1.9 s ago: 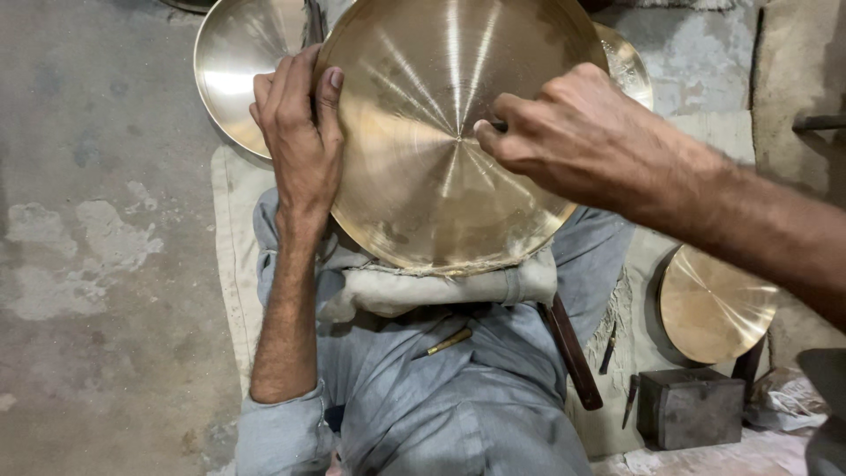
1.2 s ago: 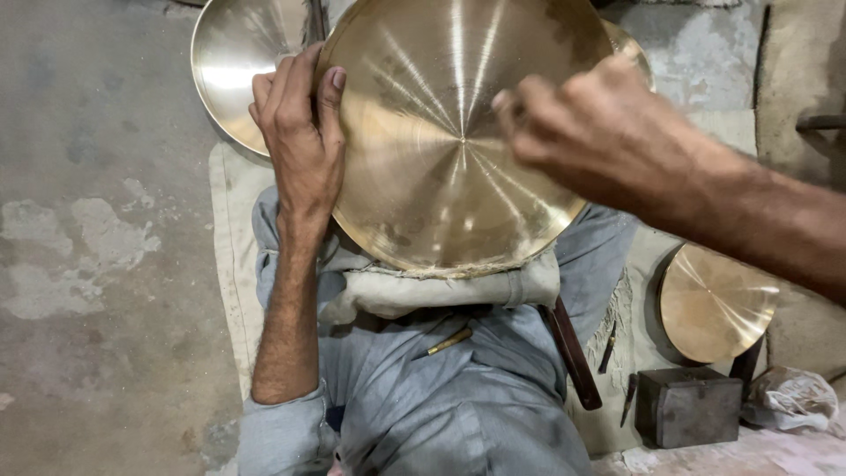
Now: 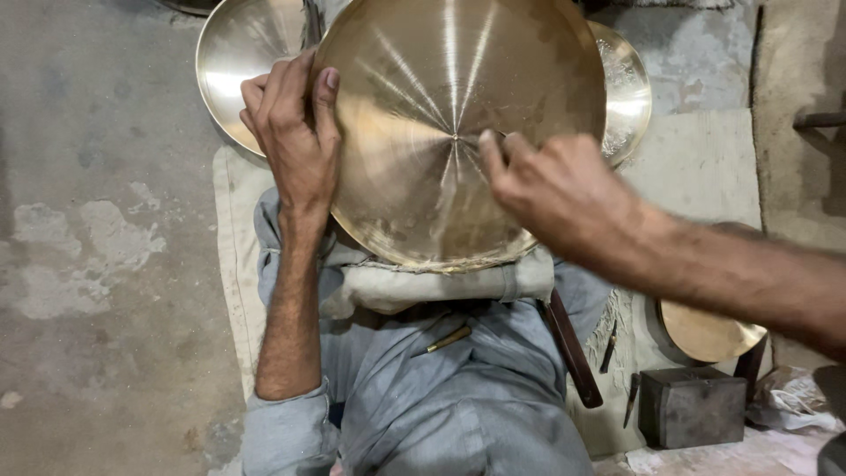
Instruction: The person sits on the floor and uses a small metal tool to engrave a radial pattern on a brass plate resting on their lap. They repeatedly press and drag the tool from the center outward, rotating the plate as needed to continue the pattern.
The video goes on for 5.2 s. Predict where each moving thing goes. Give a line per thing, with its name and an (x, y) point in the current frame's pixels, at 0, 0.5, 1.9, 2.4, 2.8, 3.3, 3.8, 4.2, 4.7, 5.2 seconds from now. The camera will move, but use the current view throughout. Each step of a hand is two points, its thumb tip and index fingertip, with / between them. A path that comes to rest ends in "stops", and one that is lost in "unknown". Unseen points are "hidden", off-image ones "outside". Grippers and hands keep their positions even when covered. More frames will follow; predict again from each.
metal divider compass: (486, 141) (500, 146) hidden (497, 156) (525, 92) (565, 123) (497, 110) (493, 110) (492, 112) (485, 122)
left hand: (335, 71)/(319, 51) (342, 72)/(323, 51) (335, 75)/(318, 55) (332, 70)/(319, 58) (316, 96)/(301, 121) (367, 215)/(352, 221) (462, 118)/(472, 98) (461, 119)/(471, 99) (460, 122)/(468, 101) (465, 125)/(475, 106)
right hand: (545, 158)/(495, 125) (509, 181)/(508, 164) (484, 133)/(522, 144) (517, 201)/(547, 185) (532, 106)/(521, 89) (567, 141)/(553, 113) (547, 139)/(516, 100) (549, 137)/(514, 102) (550, 134)/(516, 103) (524, 177)/(532, 173)

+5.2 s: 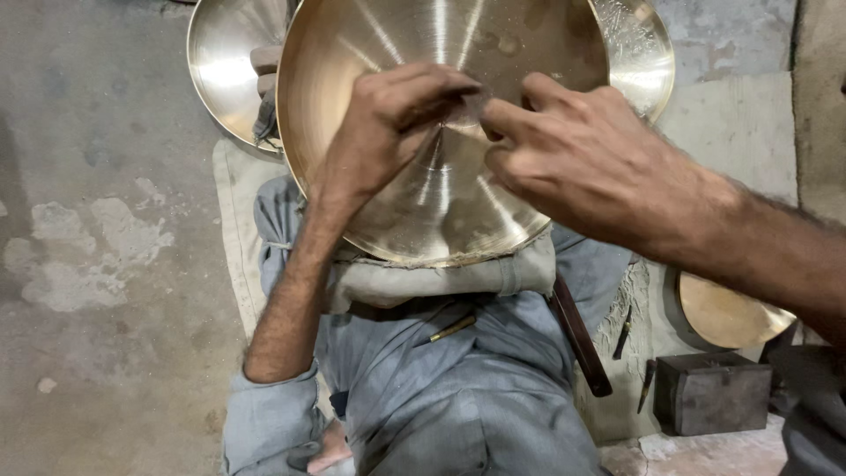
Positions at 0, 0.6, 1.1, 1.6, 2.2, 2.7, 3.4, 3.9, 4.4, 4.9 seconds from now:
metal divider compass: (481, 106) (488, 90) (514, 84) (532, 81) (475, 97) hidden hidden (487, 128) (494, 145) (495, 143)
left hand: (460, 109)/(469, 88) (487, 123)/(511, 92) (496, 113)/(513, 76) (478, 126)/(500, 92) (444, 95)/(450, 76) (303, 99)/(310, 95) (301, 100)/(313, 108) (301, 100)/(314, 106) (302, 99)/(315, 103) (303, 103)/(313, 94)
right hand: (524, 164)/(533, 159) (501, 88)/(482, 56) (529, 117)/(501, 42) (427, 99)/(404, 10) (530, 126)/(516, 116) (478, 150)/(495, 152) (491, 122)/(513, 138) (506, 158)/(513, 152) (524, 204)/(547, 183) (466, 121)/(500, 132)

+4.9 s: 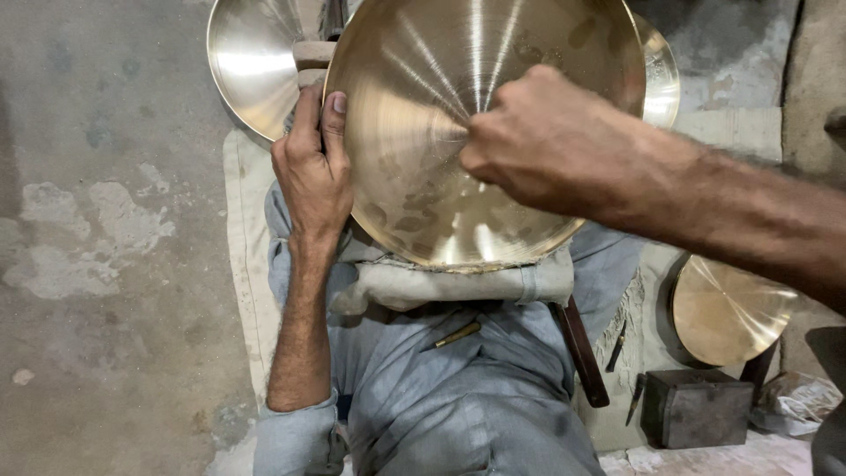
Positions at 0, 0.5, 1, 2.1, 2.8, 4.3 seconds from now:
metal divider compass: (516, 154) (517, 152) hidden (528, 107) (488, 136) (495, 137)
right hand: (496, 130)/(526, 143) (538, 197)/(543, 182) (500, 163)/(542, 176) (548, 84)/(553, 92) (508, 154)/(520, 150) (524, 161)/(536, 150)

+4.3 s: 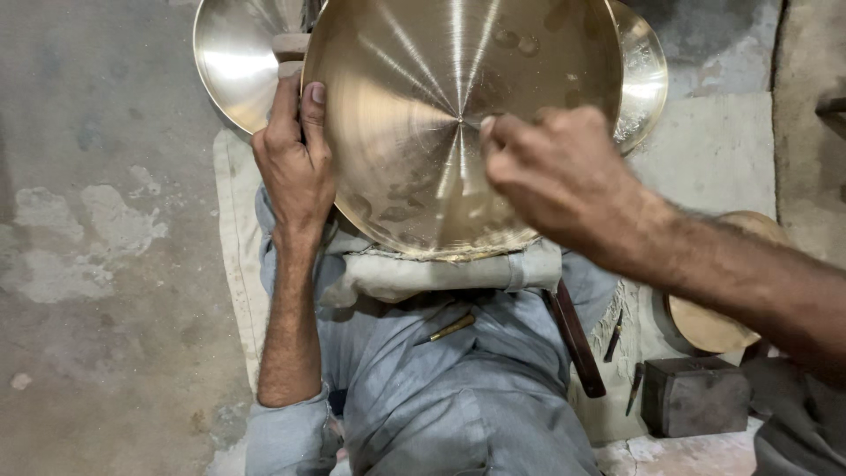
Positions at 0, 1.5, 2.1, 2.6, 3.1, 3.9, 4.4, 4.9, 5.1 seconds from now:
metal divider compass: (480, 126) (548, 107) (494, 111) (493, 113) (490, 128) (488, 112) (486, 102) (483, 111) (482, 115)
left hand: (312, 89)/(321, 87) (381, 168)/(379, 145) (461, 123)/(473, 99) (459, 121)/(471, 99) (460, 140)/(471, 115) (480, 138)/(493, 121) (473, 118)/(481, 100) (310, 101)/(302, 84) (305, 97)/(306, 79)
right hand: (509, 149)/(521, 138) (558, 121)/(547, 94) (527, 135)/(509, 103) (540, 130)/(509, 103) (527, 163)/(538, 156) (427, 116)/(431, 62) (524, 129)/(522, 119) (481, 148)/(500, 157) (479, 153)/(500, 164)

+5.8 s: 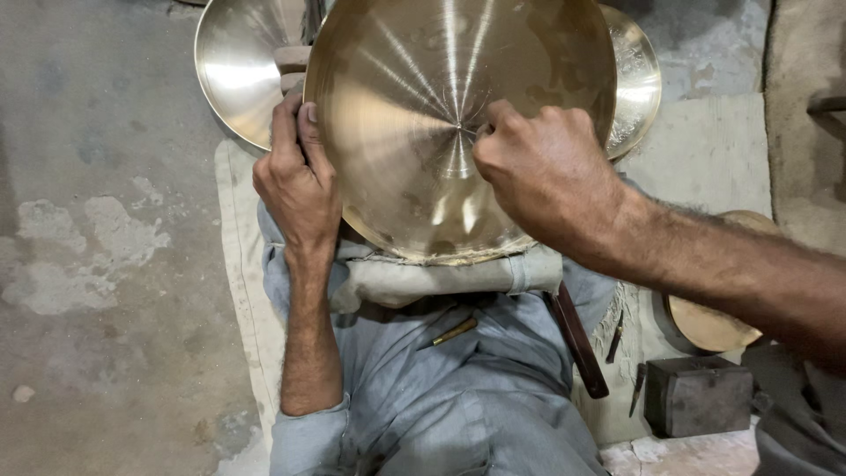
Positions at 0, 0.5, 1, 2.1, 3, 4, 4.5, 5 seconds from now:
metal divider compass: (477, 134) (507, 157) hidden (515, 111) (484, 133) (496, 151) (502, 159) (525, 113)
left hand: (306, 109)/(306, 94) (309, 110)/(310, 100) (308, 110)/(311, 98) (306, 117)/(309, 104) (309, 112)/(310, 102) (305, 114)/(307, 102) (306, 114)/(311, 103) (308, 146)/(294, 146)
right hand: (504, 141)/(505, 144) (527, 184)/(531, 174) (490, 129)/(519, 156) (536, 101)/(541, 103) (510, 139)/(523, 139) (486, 152)/(498, 138) (500, 191)/(502, 158) (525, 126)/(526, 115)

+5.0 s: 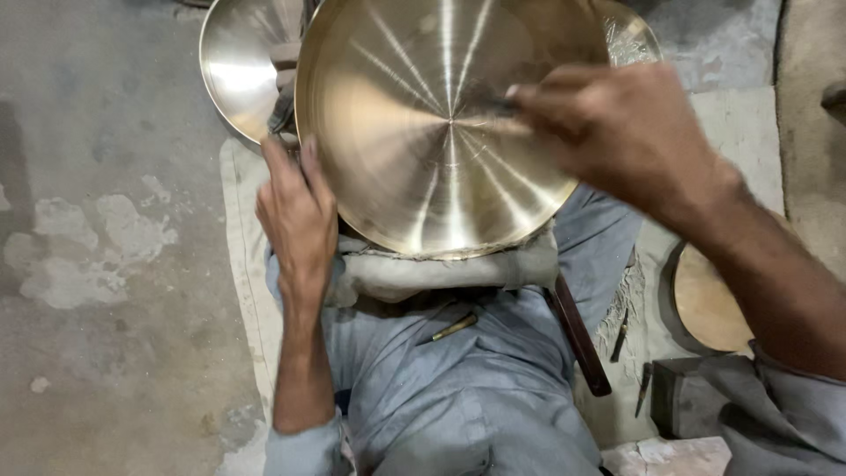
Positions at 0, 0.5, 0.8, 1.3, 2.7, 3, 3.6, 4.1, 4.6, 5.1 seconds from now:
metal divider compass: (518, 106) (544, 126) (489, 132) (481, 132) (503, 125) (514, 117) (485, 120) (464, 122) hidden hidden
left hand: (306, 143)/(294, 143) (370, 205)/(357, 200) (453, 146)/(466, 113) (453, 145)/(463, 120) (485, 152)/(509, 110) (489, 150)/(509, 118) (476, 156)/(479, 148) (366, 109)/(358, 96) (319, 123)/(308, 102) (320, 128)/(308, 106)
right hand: (518, 119)/(520, 108) (553, 141)/(543, 114) (518, 155)/(507, 126) (512, 150)/(504, 126) (499, 138)/(483, 84) (538, 138)/(535, 88) (415, 156)/(419, 77) (494, 143)/(514, 149) (475, 149)/(503, 164) (466, 153)/(491, 161)

